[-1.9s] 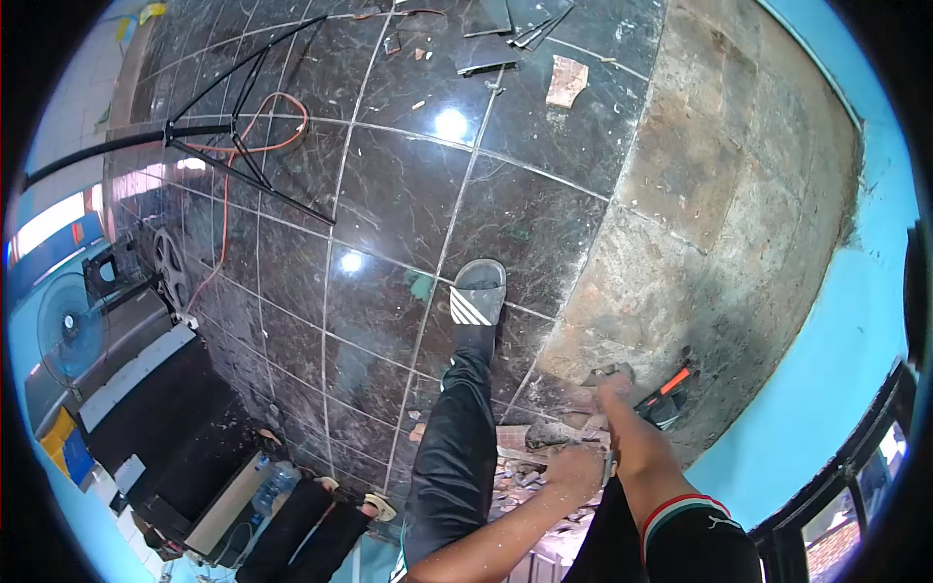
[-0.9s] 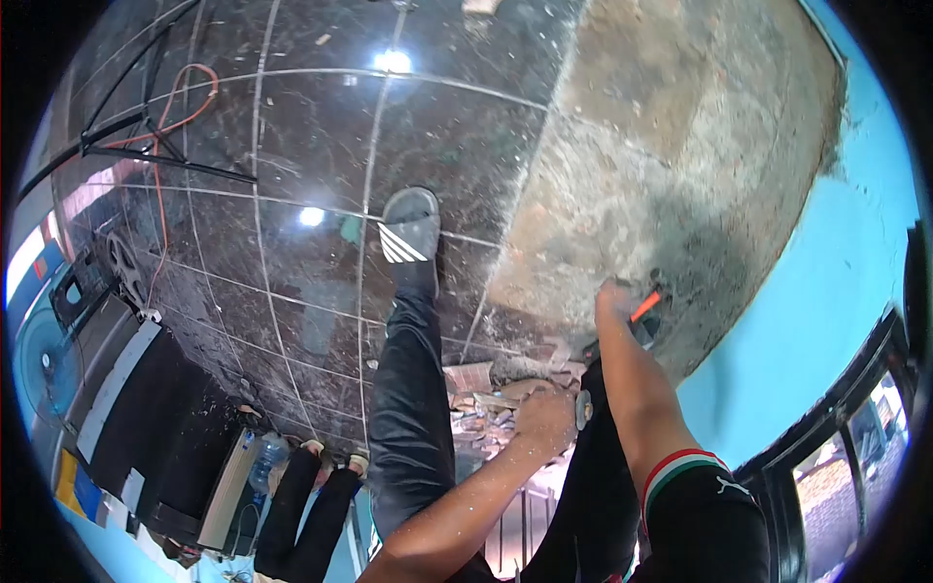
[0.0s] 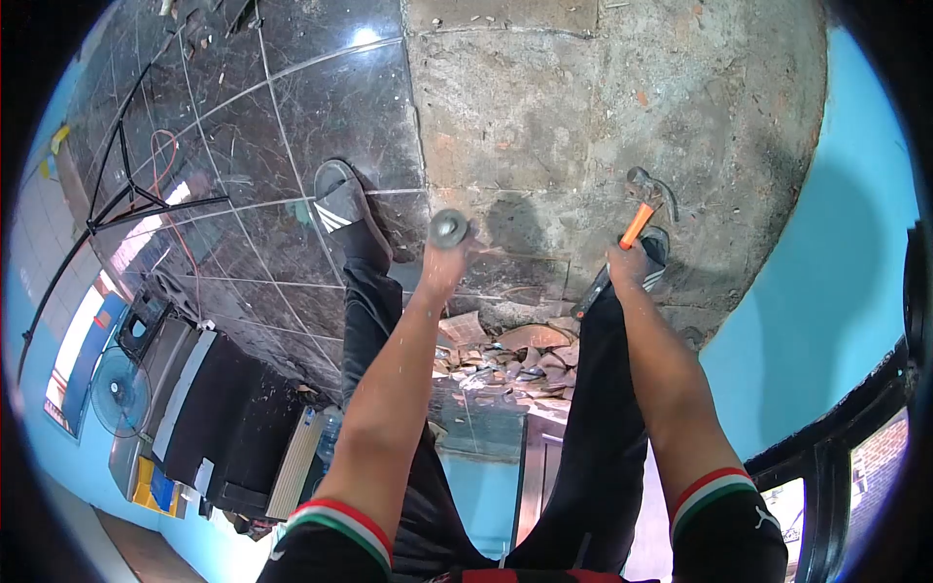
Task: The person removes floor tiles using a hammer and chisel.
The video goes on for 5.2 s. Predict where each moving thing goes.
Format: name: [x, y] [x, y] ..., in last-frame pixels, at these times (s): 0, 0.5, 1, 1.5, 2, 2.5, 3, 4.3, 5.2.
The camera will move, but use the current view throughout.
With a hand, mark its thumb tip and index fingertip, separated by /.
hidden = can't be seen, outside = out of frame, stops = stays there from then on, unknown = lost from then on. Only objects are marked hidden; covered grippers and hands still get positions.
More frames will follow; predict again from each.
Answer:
claw hammer with orange and black handle: [627, 242] [607, 264] [550, 228] [549, 184] [536, 261] [542, 244] [564, 279] [449, 131] [607, 289]
chisel with round hand guard: [448, 229] [488, 204] [487, 205] [495, 208] [498, 209] [494, 207] [437, 193] [440, 200] [508, 205]
left hand: [476, 232]/[467, 223] [510, 222]/[505, 212] [508, 219]/[508, 206] [510, 224]/[509, 208] [512, 227]/[511, 210] [514, 224]/[512, 207] [460, 210]/[461, 203] [457, 218]/[458, 203] [529, 218]/[525, 207]
right hand: [609, 244]/[618, 244] [593, 271]/[603, 270] [536, 245]/[556, 234] [531, 191]/[554, 192] [523, 261]/[539, 257] [534, 254]/[551, 256] [552, 273]/[564, 283] [414, 160]/[451, 172] [597, 284]/[604, 293]

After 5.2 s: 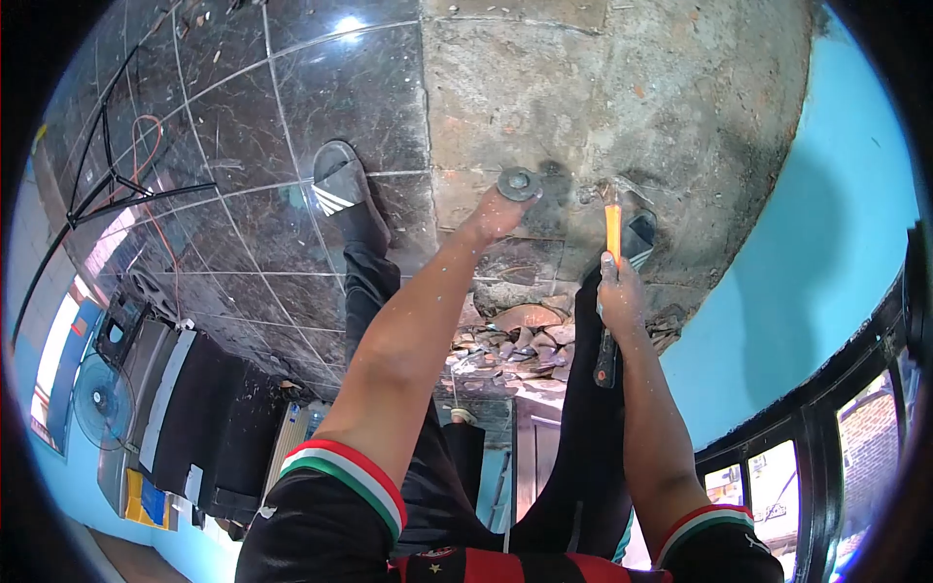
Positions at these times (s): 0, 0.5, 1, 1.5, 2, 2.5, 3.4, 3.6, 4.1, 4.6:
claw hammer with orange and black handle: [612, 262] [629, 263] [736, 183] [625, 245] [660, 254] [673, 220] [644, 265] [652, 250] [626, 246] [663, 253]
chisel with round hand guard: [518, 185] [539, 193] [542, 199] [545, 197] [568, 199] [567, 200] [532, 195] [557, 195] [575, 208] [576, 204]
left hand: [538, 197]/[532, 188] [559, 210]/[556, 196] [561, 213]/[555, 199] [564, 211]/[563, 201] [584, 215]/[582, 205] [584, 214]/[581, 205] [552, 209]/[549, 201] [574, 209]/[569, 200] [592, 224]/[592, 211] [590, 219]/[586, 210]
right hand: [605, 257]/[608, 267] [622, 266]/[624, 272] [727, 191]/[705, 197] [622, 248]/[625, 263] [658, 262]/[657, 266] [667, 230]/[670, 236] [639, 264]/[640, 273] [648, 252]/[649, 261] [626, 250]/[632, 257] [654, 255]/[655, 261]

